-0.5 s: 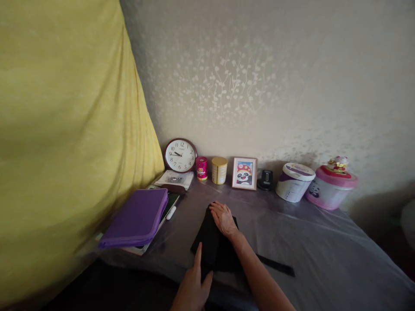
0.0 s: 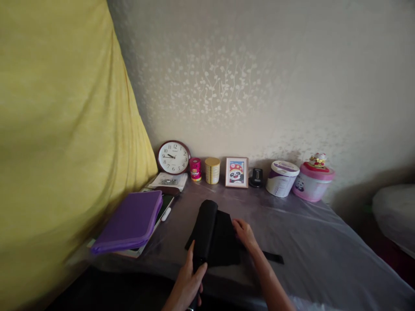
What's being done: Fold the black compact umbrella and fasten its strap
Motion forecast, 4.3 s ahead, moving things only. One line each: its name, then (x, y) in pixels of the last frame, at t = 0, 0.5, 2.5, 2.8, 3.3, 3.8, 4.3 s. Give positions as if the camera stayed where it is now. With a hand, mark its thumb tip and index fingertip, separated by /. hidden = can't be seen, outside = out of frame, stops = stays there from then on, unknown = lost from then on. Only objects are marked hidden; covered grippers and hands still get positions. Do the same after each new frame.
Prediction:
right hand: (235, 220)/(231, 221) (227, 237)/(228, 230) (206, 247)/(198, 246) (203, 231)/(196, 226) (211, 205)/(208, 201) (230, 220)/(227, 219) (214, 227)/(216, 218)

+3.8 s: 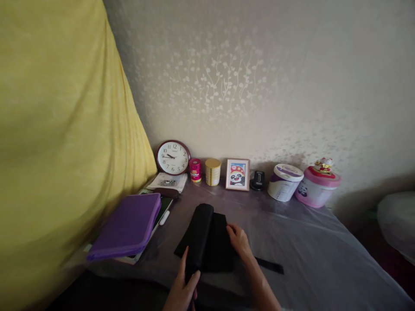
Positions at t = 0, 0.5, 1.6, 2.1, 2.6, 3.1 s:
black compact umbrella: (202, 239) (200, 237) (200, 231) (199, 233) (198, 230) (198, 241)
left hand: (200, 265)/(185, 249) (199, 265)/(185, 249) (196, 265)/(181, 253) (199, 276)/(184, 245) (192, 263)/(190, 247) (196, 267)/(183, 246)
right hand: (229, 226)/(226, 225) (213, 235)/(215, 225) (187, 249)/(184, 244) (188, 261)/(181, 260) (189, 261)/(184, 254) (220, 247)/(216, 245)

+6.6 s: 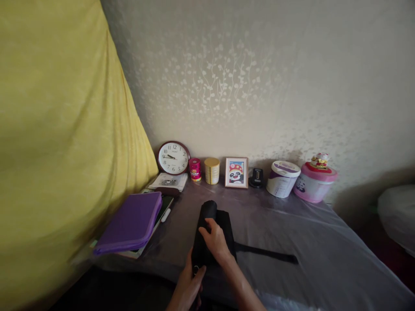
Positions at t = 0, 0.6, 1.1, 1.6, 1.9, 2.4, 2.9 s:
black compact umbrella: (206, 237) (207, 231) (207, 229) (206, 229) (206, 228) (204, 239) (206, 238)
right hand: (202, 227)/(204, 220) (194, 236)/(193, 234) (190, 238)/(189, 244) (196, 235)/(190, 232) (196, 236)/(190, 230) (201, 224)/(195, 221) (211, 209)/(214, 203)

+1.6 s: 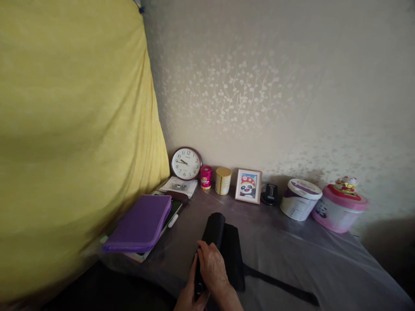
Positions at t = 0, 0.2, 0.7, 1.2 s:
black compact umbrella: (214, 244) (214, 243) (210, 255) (212, 254)
right hand: (203, 249)/(197, 244) (202, 250)/(196, 242) (208, 237)/(202, 233) (220, 223)/(223, 216)

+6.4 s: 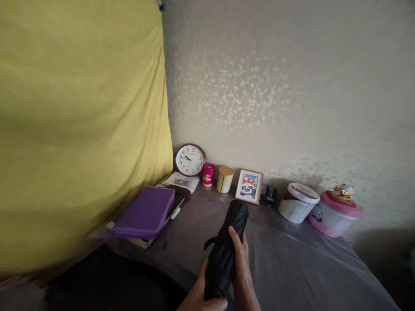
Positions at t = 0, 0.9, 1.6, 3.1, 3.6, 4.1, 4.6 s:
black compact umbrella: (226, 248) (223, 247) (220, 245) (214, 245) stops
left hand: (225, 304)/(220, 258) (221, 301)/(220, 267) (207, 286)/(208, 249) (194, 279)/(208, 247) (196, 284)/(203, 249) (196, 282)/(205, 254) (196, 284)/(206, 255)
right hand: (231, 229)/(230, 224) (227, 228)/(227, 224) (219, 232)/(237, 221) (218, 237)/(215, 240) (221, 231)/(219, 232) (213, 238)/(214, 236) (216, 238)/(214, 239)

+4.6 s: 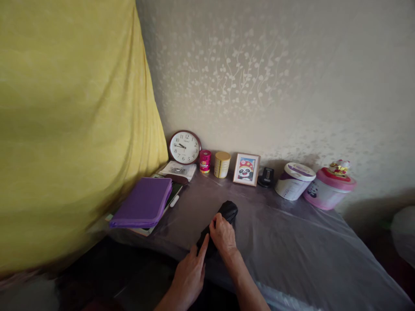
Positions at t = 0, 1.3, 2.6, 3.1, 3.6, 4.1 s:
black compact umbrella: (215, 228) (209, 220) (221, 217) (217, 217) (213, 217) (220, 223)
left hand: (199, 263)/(207, 237) (187, 240)/(188, 218) (203, 241)/(202, 243) unknown
right hand: (215, 221)/(214, 222) (245, 235)/(242, 236) (270, 225)/(263, 224) unknown

